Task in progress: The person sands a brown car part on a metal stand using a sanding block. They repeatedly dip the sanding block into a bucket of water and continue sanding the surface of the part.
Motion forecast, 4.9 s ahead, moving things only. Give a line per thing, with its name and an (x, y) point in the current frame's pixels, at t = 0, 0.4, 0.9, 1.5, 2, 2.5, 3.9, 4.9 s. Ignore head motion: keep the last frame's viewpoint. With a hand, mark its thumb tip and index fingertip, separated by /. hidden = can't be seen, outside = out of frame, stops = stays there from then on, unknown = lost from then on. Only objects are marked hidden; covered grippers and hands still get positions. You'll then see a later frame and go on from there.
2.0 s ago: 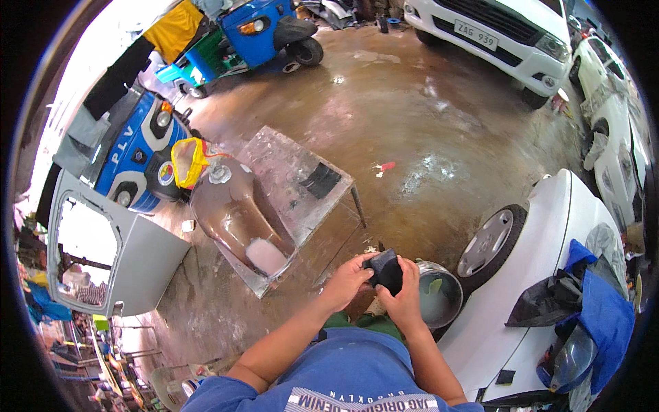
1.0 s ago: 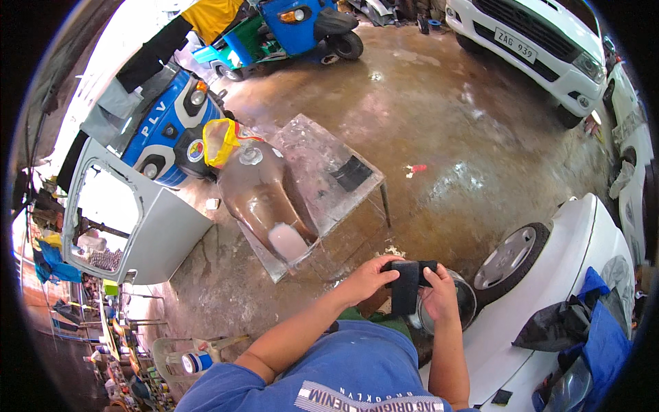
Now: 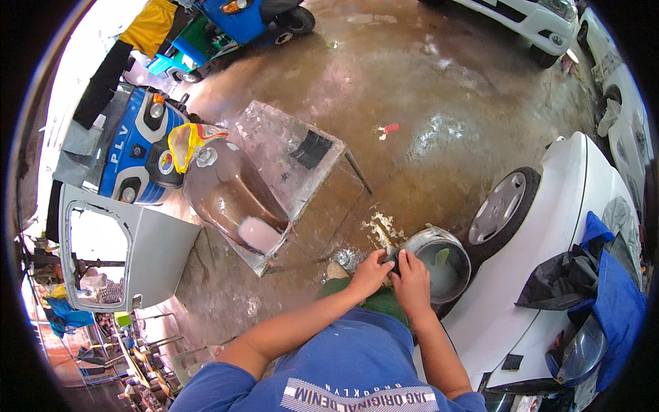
black sanding block wrapped in sandpaper: (394, 260) (435, 275) (439, 273) (271, 222) (267, 237) (289, 231) (276, 230) (259, 242)
left hand: (389, 264)/(383, 254) (422, 291)/(421, 291) (409, 300)/(407, 299) (249, 242)/(259, 207) unknown
right hand: (391, 276)/(405, 253) (433, 272)/(432, 274) (431, 275)/(442, 271) (259, 229)/(269, 220) (261, 238)/(272, 231) (274, 234)/(287, 230) (272, 232)/(283, 229) (254, 237)/(265, 231)

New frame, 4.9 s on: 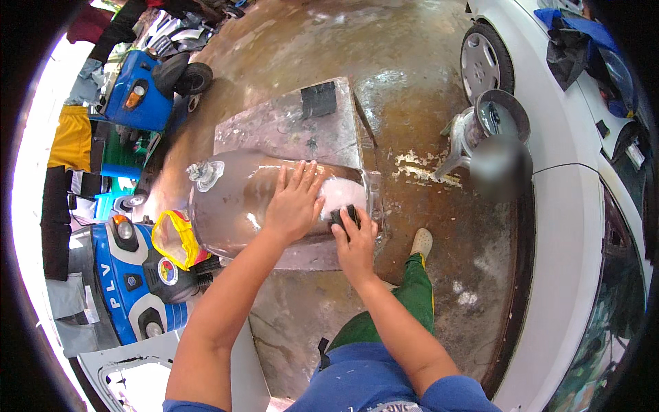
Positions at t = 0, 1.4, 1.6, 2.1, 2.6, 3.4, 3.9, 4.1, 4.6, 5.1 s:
black sanding block wrapped in sandpaper: (345, 217) (334, 202) (335, 178) (333, 178) (337, 213) (329, 202) (339, 169) (335, 200) (343, 167) (333, 209)
left hand: (321, 199)/(321, 170) (311, 181)/(306, 157) (312, 180)/(308, 156) (309, 180)/(305, 156) (305, 182)/(301, 158) (304, 180)/(302, 157) (307, 178)/(306, 156) (304, 180)/(302, 158) (308, 178)/(306, 156) (304, 180)/(301, 159)
right hand: (335, 217)/(342, 200) (324, 203)/(331, 185) (327, 188)/(335, 171) (327, 191)/(334, 171) (331, 219)/(331, 201) (326, 213)/(323, 195) (334, 192)/(333, 173) (331, 211)/(329, 194) (337, 184)/(339, 167) (327, 206)/(335, 190)

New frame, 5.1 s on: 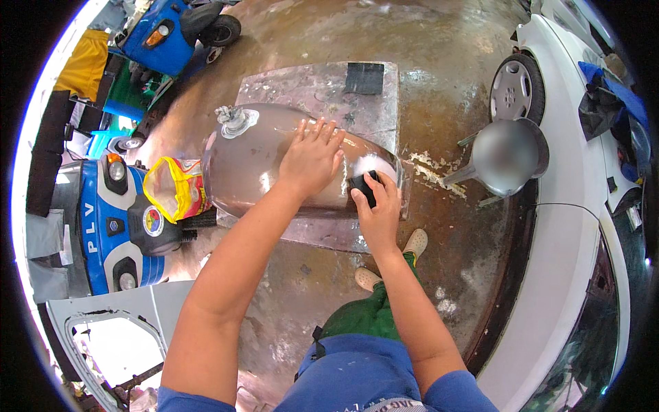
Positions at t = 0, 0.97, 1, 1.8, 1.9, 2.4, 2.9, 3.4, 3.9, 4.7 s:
black sanding block wrapped in sandpaper: (364, 187) (384, 171) (377, 183) (383, 201) (392, 179) (396, 159) (390, 187) (382, 184) (374, 150) (514, 155)
right hand: (360, 184)/(371, 170) (381, 165)/(391, 156) (375, 180)/(385, 170) (383, 196)/(389, 188) (393, 178)/(398, 172) (395, 168)/(399, 163) (391, 183)/(396, 177) (382, 181)/(388, 172) (366, 161)/(376, 149) (507, 153)/(513, 150)

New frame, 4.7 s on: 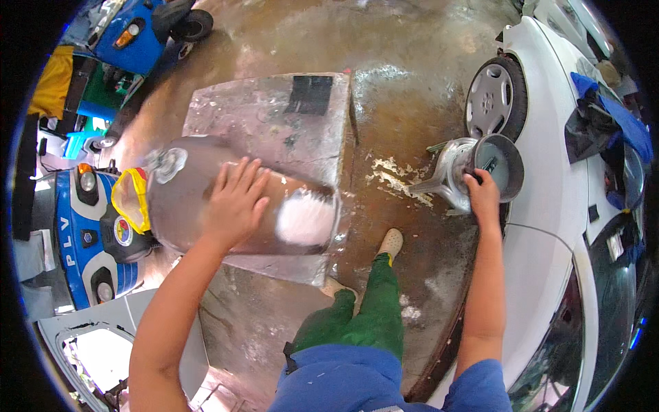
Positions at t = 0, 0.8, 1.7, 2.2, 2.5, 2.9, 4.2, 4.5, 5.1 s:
black sanding block wrapped in sandpaper: (475, 177) hidden (301, 181) (293, 218) (293, 215) (301, 188) (290, 204) (287, 201) (295, 205)
left hand: (264, 200)/(264, 171) (260, 212)/(260, 181) (273, 191)/(275, 165) (273, 189)/(275, 163) (274, 188)/(276, 162) (275, 189)/(278, 163) (269, 188)/(271, 165) stops
right hand: (466, 176)/(474, 171) (486, 178)/(490, 176) (292, 195)/(310, 175) (288, 211)/(301, 194) (288, 217)/(301, 199) (291, 199)/(308, 174) (292, 223)/(287, 202) (288, 226)/(283, 208) (300, 225)/(288, 210)

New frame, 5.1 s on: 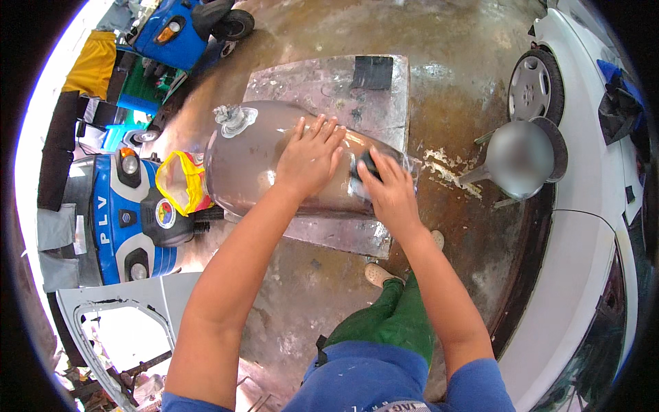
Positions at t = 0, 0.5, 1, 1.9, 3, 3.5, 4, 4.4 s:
black sanding block wrapped in sandpaper: (367, 166) (363, 157) (357, 199) (366, 151) (375, 167) (385, 160) (375, 196) (375, 181)
right hand: (371, 187)/(360, 169) (363, 184)/(357, 163) (358, 211)/(354, 191) (363, 177)/(365, 155) (374, 185)/(379, 166) (381, 180)/(388, 163) (373, 204)/(382, 187) (375, 190)/(383, 177)

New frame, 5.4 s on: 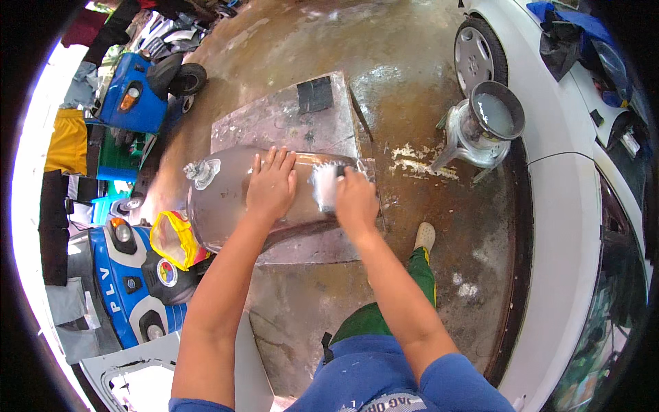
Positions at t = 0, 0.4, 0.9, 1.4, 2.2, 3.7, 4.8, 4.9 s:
black sanding block wrapped in sandpaper: (342, 171) (344, 166) (332, 171) (347, 171) (355, 174) (358, 168) (521, 213) (527, 208)
right hand: (343, 177)/(350, 168) (346, 176)/(352, 166) (341, 174)/(348, 164) (349, 179)/(355, 172) (349, 181)/(356, 173) (361, 175)/(364, 171) (523, 201)/(517, 192) (531, 193)/(524, 184)

